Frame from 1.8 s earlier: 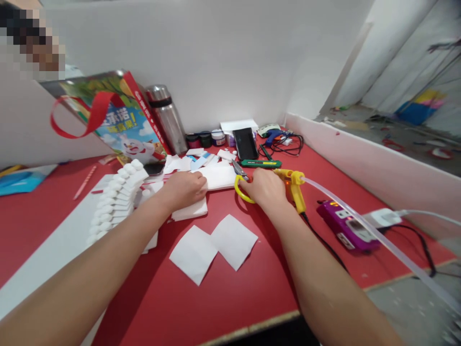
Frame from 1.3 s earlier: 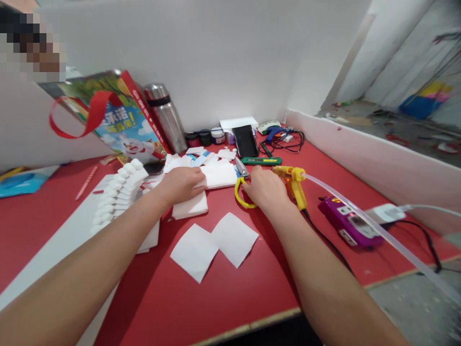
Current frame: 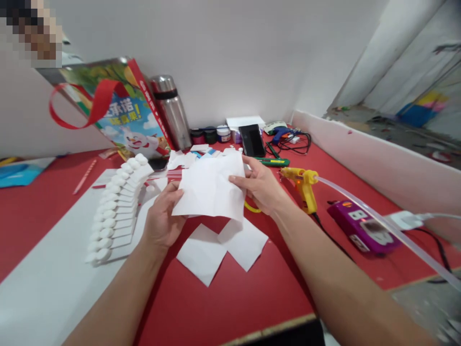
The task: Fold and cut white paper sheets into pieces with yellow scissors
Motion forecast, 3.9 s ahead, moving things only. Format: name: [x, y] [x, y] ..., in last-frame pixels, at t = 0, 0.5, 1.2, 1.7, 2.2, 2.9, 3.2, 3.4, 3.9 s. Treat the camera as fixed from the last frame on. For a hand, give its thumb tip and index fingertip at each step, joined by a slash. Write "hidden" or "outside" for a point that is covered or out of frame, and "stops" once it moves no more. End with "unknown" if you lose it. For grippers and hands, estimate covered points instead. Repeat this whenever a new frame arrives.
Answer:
white paper sheet: [212, 188] [209, 189] [205, 179] [206, 181] [205, 188] [205, 183] stops
left hand: [187, 189]/[190, 182] [195, 193]/[181, 166] [192, 191]/[188, 178] [189, 190]/[189, 181] [183, 186]/[183, 186] [186, 188]/[185, 183] [189, 189]/[189, 180] [187, 189]/[189, 182] [188, 189]/[189, 184]
right hand: [227, 179]/[231, 159] [226, 184]/[229, 158] [228, 179]/[226, 171] [229, 178]/[228, 173] [232, 174]/[231, 171] [228, 181]/[225, 171] [230, 179]/[227, 174] [229, 178]/[226, 175] [231, 178]/[227, 177]

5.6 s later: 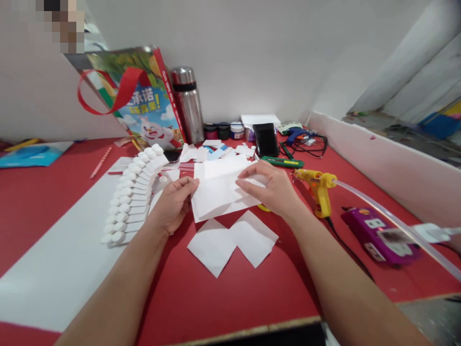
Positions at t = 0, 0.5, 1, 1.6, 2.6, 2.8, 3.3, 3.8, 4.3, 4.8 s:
white paper sheet: [222, 193] [218, 197] [222, 192] [224, 192] [227, 186] [229, 189] [234, 193] [236, 200] [237, 210] [232, 207]
left hand: [203, 182]/[197, 190] [205, 178]/[221, 177] [211, 183]/[218, 180] [204, 181]/[214, 180] [209, 192]/[212, 191] [208, 195]/[211, 193] [202, 200]/[207, 202] [222, 216]/[201, 209] [216, 235]/[235, 221] [225, 228]/[241, 205]
right hand: [240, 181]/[243, 180] [224, 195]/[246, 184] [234, 184]/[244, 178] [235, 192]/[233, 180] [245, 189]/[241, 189] [249, 188]/[245, 187] [256, 181]/[257, 183] [254, 180]/[257, 190] [254, 192]/[258, 200] [255, 173]/[249, 173]

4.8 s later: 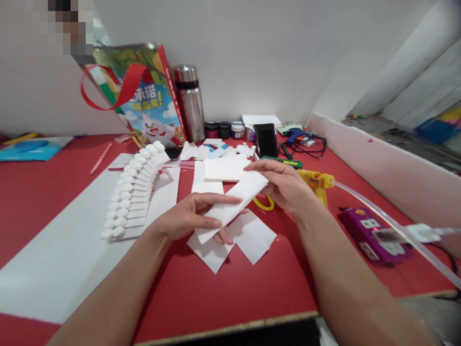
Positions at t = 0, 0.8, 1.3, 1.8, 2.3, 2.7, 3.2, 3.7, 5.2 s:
yellow-handled scissors: [264, 199] [264, 199] [265, 179] [272, 190] [283, 206] [269, 219] [266, 220] [264, 219] [267, 182]
white paper sheet: [233, 205] [230, 201] [226, 188] [218, 185] [208, 176] [217, 180] [219, 187] [219, 188] [221, 229]
left hand: [226, 225]/[241, 204] [233, 219]/[241, 193] [227, 208]/[231, 184] [222, 196]/[222, 175] [215, 189]/[208, 160] [220, 198]/[218, 165] [223, 202]/[222, 170] [223, 202]/[223, 170] [222, 229]/[227, 221]
right hand: [255, 172]/[249, 172] [243, 175]/[243, 170] [263, 181]/[272, 181] unknown

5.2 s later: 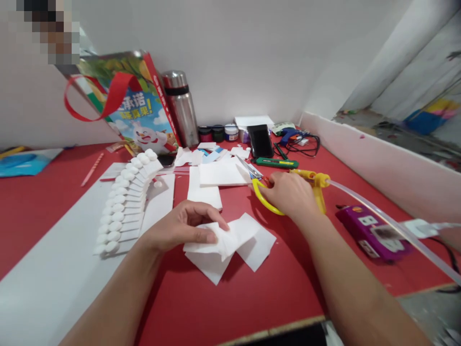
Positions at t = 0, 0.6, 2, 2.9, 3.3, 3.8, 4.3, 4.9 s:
yellow-handled scissors: [262, 185] [261, 191] [264, 205] stops
white paper sheet: [216, 239] [223, 279] stops
white paper sheet: [223, 174] [223, 174] [206, 174] [217, 190] [226, 200] [225, 200] [220, 192] [221, 188]
left hand: [217, 239]/[223, 229] [207, 194]/[208, 194] [194, 179]/[200, 173] [200, 191]/[200, 182] [199, 195]/[200, 187] [189, 196]/[199, 197] [203, 195]/[195, 180] [195, 184]/[194, 174]
right hand: [258, 181]/[270, 188] [262, 190]/[270, 195] [218, 176]/[221, 171] [236, 183]/[231, 170] [245, 180]/[242, 177] [249, 173]/[243, 179] [238, 186]/[234, 169] [232, 189]/[241, 179]

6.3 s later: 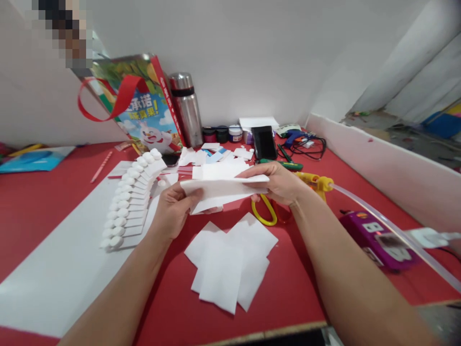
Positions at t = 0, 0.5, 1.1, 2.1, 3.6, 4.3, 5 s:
yellow-handled scissors: [265, 206] [265, 206] [265, 206] [261, 191] [249, 215] [253, 216] [262, 179]
white paper sheet: [225, 191] [227, 192] [213, 212] [216, 194] [217, 189] [216, 191] [221, 221]
left hand: [205, 191]/[202, 185] [202, 202]/[206, 198] [209, 193]/[216, 201] [218, 203]/[214, 203] [216, 200]/[213, 203] [217, 202]/[213, 208] [195, 182]/[200, 172]
right hand: [245, 186]/[240, 177] [257, 179]/[252, 179] [229, 198]/[230, 193] [268, 203]/[269, 198] [234, 237]/[239, 218] [236, 235]/[245, 222] [251, 171]/[262, 172]

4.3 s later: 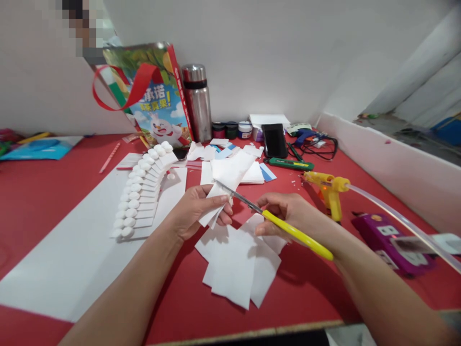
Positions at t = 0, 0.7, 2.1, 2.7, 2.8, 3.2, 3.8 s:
yellow-handled scissors: [267, 214] [274, 177] [271, 186] [271, 186] [271, 186] [269, 193] [282, 206]
white paper sheet: [226, 187] [230, 218] [230, 218] [230, 218] [230, 218] [230, 218] hidden
white paper sheet: [251, 174] [251, 174] [251, 174] [249, 169] [251, 166] [255, 174] [268, 200]
left hand: [233, 198]/[228, 203] [211, 176]/[215, 167] [224, 192]/[227, 186] [220, 188]/[224, 175] [219, 184]/[223, 169] unknown
right hand: [252, 232]/[259, 220] [265, 169]/[275, 170] [276, 186]/[278, 187] [275, 189]/[279, 186] [275, 189]/[278, 186] [276, 192]/[277, 189] [271, 184]/[257, 150]

